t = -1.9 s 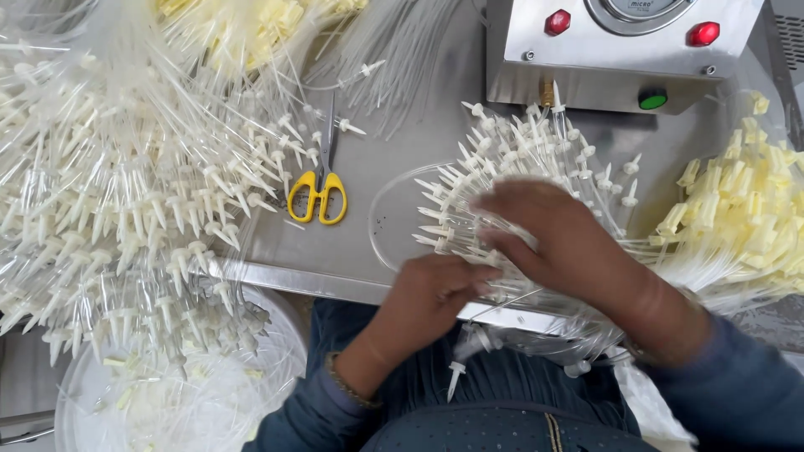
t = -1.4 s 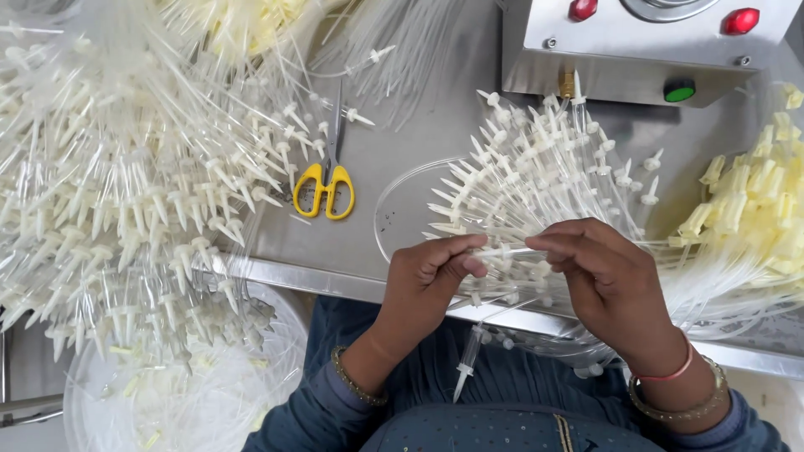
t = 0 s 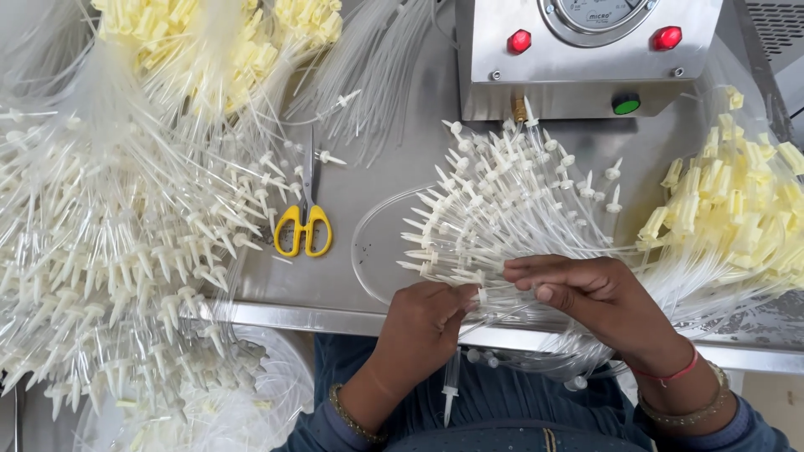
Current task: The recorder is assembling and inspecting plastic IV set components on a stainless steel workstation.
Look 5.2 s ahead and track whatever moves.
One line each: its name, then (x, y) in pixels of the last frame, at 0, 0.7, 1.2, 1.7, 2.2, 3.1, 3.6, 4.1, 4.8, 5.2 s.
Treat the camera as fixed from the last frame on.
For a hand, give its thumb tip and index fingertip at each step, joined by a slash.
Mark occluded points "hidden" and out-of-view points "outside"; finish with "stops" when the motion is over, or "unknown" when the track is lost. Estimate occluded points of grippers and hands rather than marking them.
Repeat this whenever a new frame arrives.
IV set with white spike: (495, 298) (504, 305) (503, 308) (500, 303) (476, 387) (476, 387) (476, 387) hidden hidden hidden
IV set with white spike: hidden hidden hidden hidden hidden (494, 281) (487, 281) (503, 310) stops
left hand: (470, 307)/(475, 290) (474, 315)/(478, 298) (478, 315)/(479, 300) (473, 307)/(471, 298) (476, 362)/(474, 331) (457, 291)/(459, 275) (453, 290)/(457, 282) (474, 323)/(485, 297) (483, 323)/(488, 305) (484, 321)/(488, 305)
right hand: (540, 292)/(520, 284) (538, 297)/(522, 288) (539, 297)/(523, 287) (568, 272)/(544, 263) (563, 314)/(537, 286) (529, 282)/(504, 264) (544, 280)/(532, 260) (542, 327)/(530, 317) (541, 324)/(529, 312) (543, 319)/(532, 309)

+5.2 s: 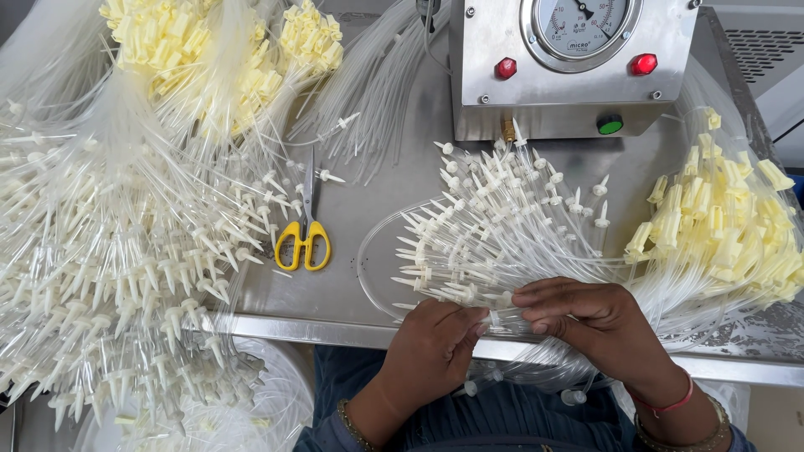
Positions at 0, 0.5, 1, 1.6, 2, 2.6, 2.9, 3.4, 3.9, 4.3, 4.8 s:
IV set with white spike: hidden hidden hidden (488, 286) (471, 302) (490, 314) (494, 316) (495, 318) (494, 318) (493, 316) (491, 308)
left hand: (483, 329)/(487, 313) (471, 330)/(480, 310) (479, 358)/(493, 344) (446, 303)/(453, 286) (455, 316)/(461, 298) (462, 319)/(470, 302) (473, 322)/(474, 308) (474, 323)/(473, 313) (475, 322)/(473, 314) (474, 322)/(473, 314) (461, 325)/(476, 305)
right hand: (542, 328)/(530, 318) (553, 305)/(537, 290) (444, 257)/(434, 229) (530, 282)/(497, 273) (504, 302)/(477, 291) (521, 313)/(507, 302) (521, 318)/(508, 304) (519, 317)/(506, 302) (521, 317)/(509, 302) (524, 310)/(511, 296) (516, 314)/(501, 302)

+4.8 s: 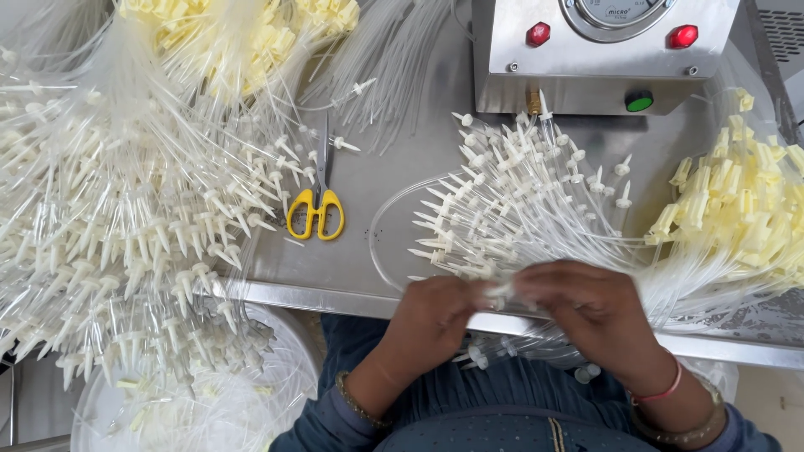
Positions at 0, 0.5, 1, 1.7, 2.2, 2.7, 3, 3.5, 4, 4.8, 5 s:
clear air test hose: (372, 223) (369, 222) (369, 224) (364, 225) (367, 228) (373, 226) (372, 226) (372, 227) (372, 226) (369, 224) (357, 209)
IV set with white spike: (513, 290) (472, 365) (472, 365) hidden hidden hidden hidden hidden hidden hidden hidden
IV set with white spike: hidden hidden (505, 276) (503, 304) (506, 304) (512, 307) (513, 308) (514, 309) (516, 307) (511, 290) (490, 377)
left hand: (478, 306)/(495, 286) (480, 336)/(491, 326) (463, 284)/(472, 266) (463, 316)/(476, 307) (481, 312)/(486, 296) (489, 313)/(491, 296) (490, 317)/(493, 302) (492, 318)/(495, 301) (491, 316)/(496, 299) (460, 307)/(483, 293) (390, 251)/(394, 231)
right hand: (536, 297)/(522, 284) (474, 269)/(462, 248) (549, 288)/(521, 273) (556, 296)/(539, 282) (539, 326)/(527, 318) (545, 319)/(533, 308) (547, 322)/(532, 311) (544, 321)/(532, 310) (546, 322)/(534, 311) (541, 303)/(528, 287) (565, 355)/(528, 317)

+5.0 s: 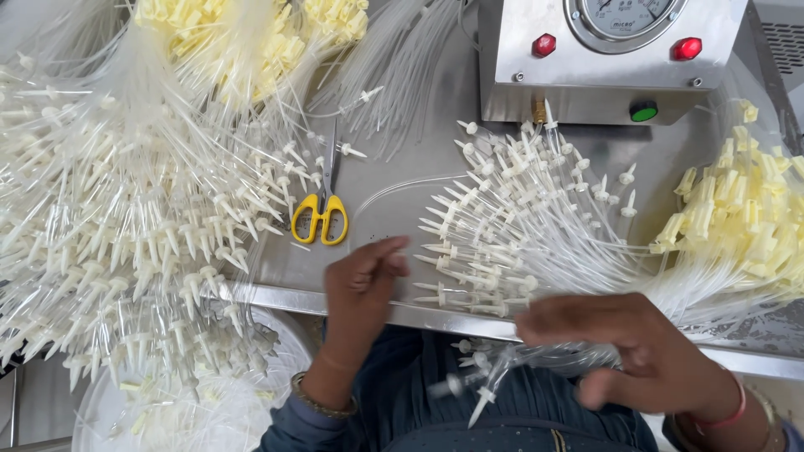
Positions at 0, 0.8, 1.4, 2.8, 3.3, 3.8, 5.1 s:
clear air test hose: (359, 210) (380, 227) (374, 226) (383, 220) (383, 220) (381, 223) (372, 223)
IV set with white spike: hidden (525, 272) (506, 282) (527, 299) (528, 298) (526, 296) (507, 290)
left hand: (393, 253)/(397, 232) (479, 281)/(493, 265) (484, 292)/(490, 275) (507, 308)/(503, 299) (509, 304)/(504, 295) (506, 303)/(503, 294) (474, 294)/(483, 283)
right hand: (570, 357)/(533, 318) (558, 270)/(539, 252) (531, 281)/(513, 262) (557, 303)/(544, 284) (560, 299)/(550, 285) (562, 295)/(550, 281) (518, 280)/(506, 266)

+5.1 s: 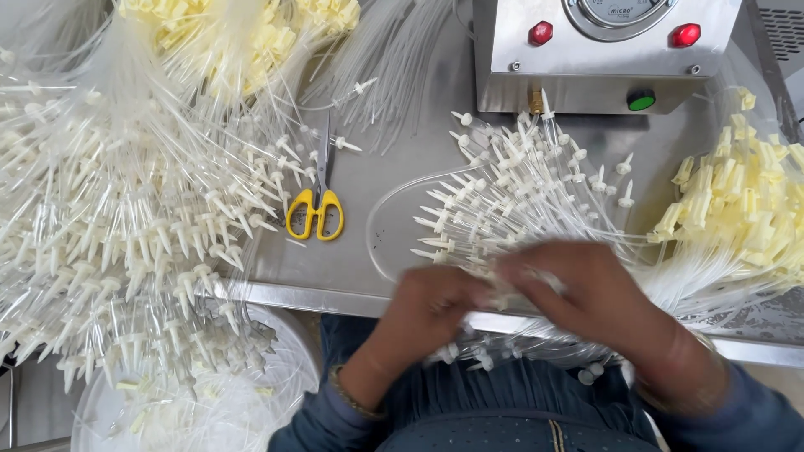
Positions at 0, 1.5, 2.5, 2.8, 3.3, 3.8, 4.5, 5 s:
left hand: (472, 293)/(482, 281) (486, 296)/(492, 279) (487, 299)/(484, 284) (487, 289)/(484, 275) (479, 297)/(479, 282) (484, 297)/(482, 285) (484, 304)/(487, 286) (487, 303)/(487, 291)
right hand: (517, 278)/(504, 264) (541, 295)/(528, 284) (539, 291)/(526, 285) (539, 280)/(528, 265) (540, 286)/(529, 275) (536, 290)/(526, 279) stops

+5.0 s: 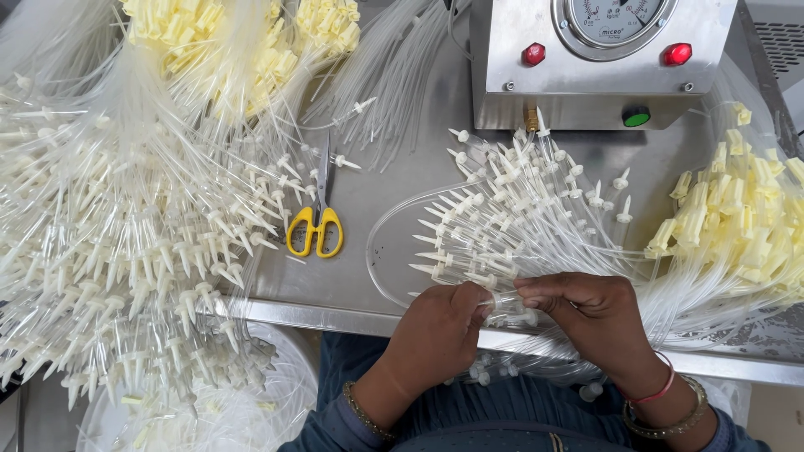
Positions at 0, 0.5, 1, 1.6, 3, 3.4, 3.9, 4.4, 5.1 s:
clear air test hose: (368, 236) (367, 237) (349, 214) (366, 229) (367, 233) (367, 233) (368, 233) (365, 229) (358, 233)
IV set with white spike: (505, 299) (508, 297) (528, 300) hidden hidden hidden hidden hidden hidden
IV set with white spike: hidden hidden hidden (500, 234) (500, 293) (501, 294) (501, 293) (499, 287) hidden
left hand: (482, 314)/(482, 302) (470, 311)/(473, 298) (394, 275)/(401, 263) (462, 292)/(471, 282) (473, 303)/(480, 284) (481, 302)/(483, 290) (479, 301)/(483, 288) (471, 295)/(477, 279) (457, 283)/(463, 271)
right hand: (535, 302)/(525, 291) (545, 293)/(533, 280) (559, 287)/(551, 275) (517, 254)/(501, 232) (532, 311)/(517, 296) (532, 307)/(518, 297) (530, 306)/(519, 294) (560, 276)/(545, 261) (478, 234)/(457, 214)

